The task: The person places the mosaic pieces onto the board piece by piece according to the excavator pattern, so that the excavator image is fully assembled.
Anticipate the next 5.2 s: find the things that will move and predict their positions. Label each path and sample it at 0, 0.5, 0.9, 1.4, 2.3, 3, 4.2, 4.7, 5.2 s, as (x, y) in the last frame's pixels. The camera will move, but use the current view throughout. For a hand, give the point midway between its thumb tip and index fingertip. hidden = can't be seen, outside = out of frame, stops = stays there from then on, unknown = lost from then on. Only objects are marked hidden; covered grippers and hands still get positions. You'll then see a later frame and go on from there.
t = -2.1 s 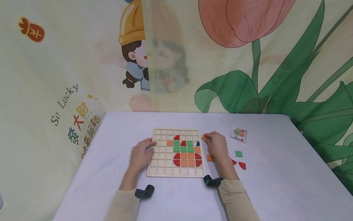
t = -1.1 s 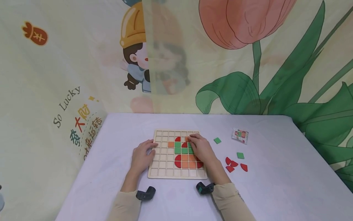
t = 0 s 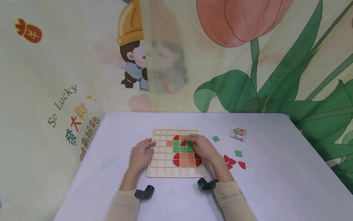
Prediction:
red quarter-circle tile: (226, 158) (226, 158) (211, 145) (207, 143) (188, 142) (189, 138) stops
right hand: (190, 141) (223, 157) (210, 146) (207, 145) (189, 143) (189, 144) (190, 143) (210, 139) (212, 140)

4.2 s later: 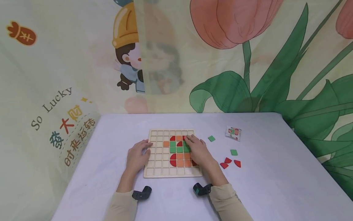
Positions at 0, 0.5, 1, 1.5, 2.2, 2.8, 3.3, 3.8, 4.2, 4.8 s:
green square tile: (211, 138) (210, 139) (211, 139) (197, 138) (172, 148) (159, 144) stops
red quarter-circle tile: (228, 160) (228, 160) (228, 160) (228, 160) (228, 160) (228, 160) (228, 160) (228, 160) (223, 155) (215, 149)
right hand: (186, 144) (206, 138) (208, 140) (193, 139) (171, 155) (157, 154) (158, 152) (171, 148) (222, 164) (216, 156)

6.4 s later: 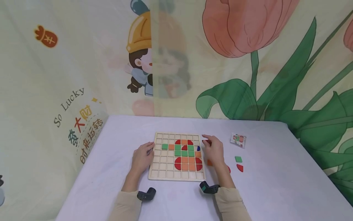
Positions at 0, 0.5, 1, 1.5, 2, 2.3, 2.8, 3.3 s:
red quarter-circle tile: (208, 142) (187, 145) (185, 148) (170, 146) (169, 144) (164, 144) (163, 145) (158, 147)
right hand: (202, 139) (186, 144) (184, 149) (170, 154) (166, 154) (164, 154) (162, 152) (159, 153)

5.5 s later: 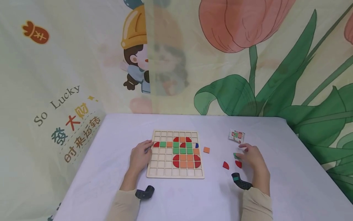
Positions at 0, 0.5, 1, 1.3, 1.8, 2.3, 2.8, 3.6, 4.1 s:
green square tile: (236, 156) (219, 147) (187, 147) (183, 146) (173, 146) (163, 146) (154, 149) stops
right hand: (236, 152) (218, 148) (186, 146) (179, 148) (172, 154) (163, 151) (154, 157) (151, 158) (155, 158)

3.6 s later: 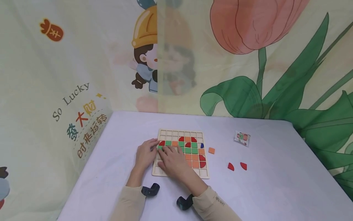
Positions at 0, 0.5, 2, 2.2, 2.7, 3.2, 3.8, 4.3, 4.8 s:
orange square tile: (212, 150) (212, 150) (212, 150) (212, 150) (212, 150) (212, 147) (199, 143) (177, 144) (163, 148)
red quarter-circle tile: (243, 166) (243, 166) (243, 166) (241, 161) (235, 151) (229, 151) (222, 151) stops
right hand: (157, 156) (160, 157) (231, 157) (237, 161) (230, 153) (211, 148) (197, 144) (176, 149) (162, 155)

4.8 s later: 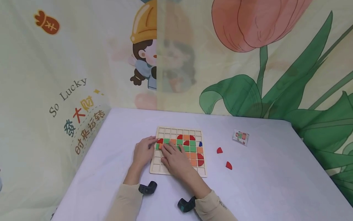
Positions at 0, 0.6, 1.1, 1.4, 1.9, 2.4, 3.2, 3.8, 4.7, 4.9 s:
orange square tile: (161, 146) (157, 152) stops
red quarter-circle tile: (220, 150) (220, 150) (220, 150) (220, 150) (220, 150) (221, 149) (161, 162) (158, 158) stops
right hand: (160, 153) (156, 159) (159, 162) (194, 146) (217, 151) (218, 150) (158, 163) (154, 163) (155, 169) (160, 165)

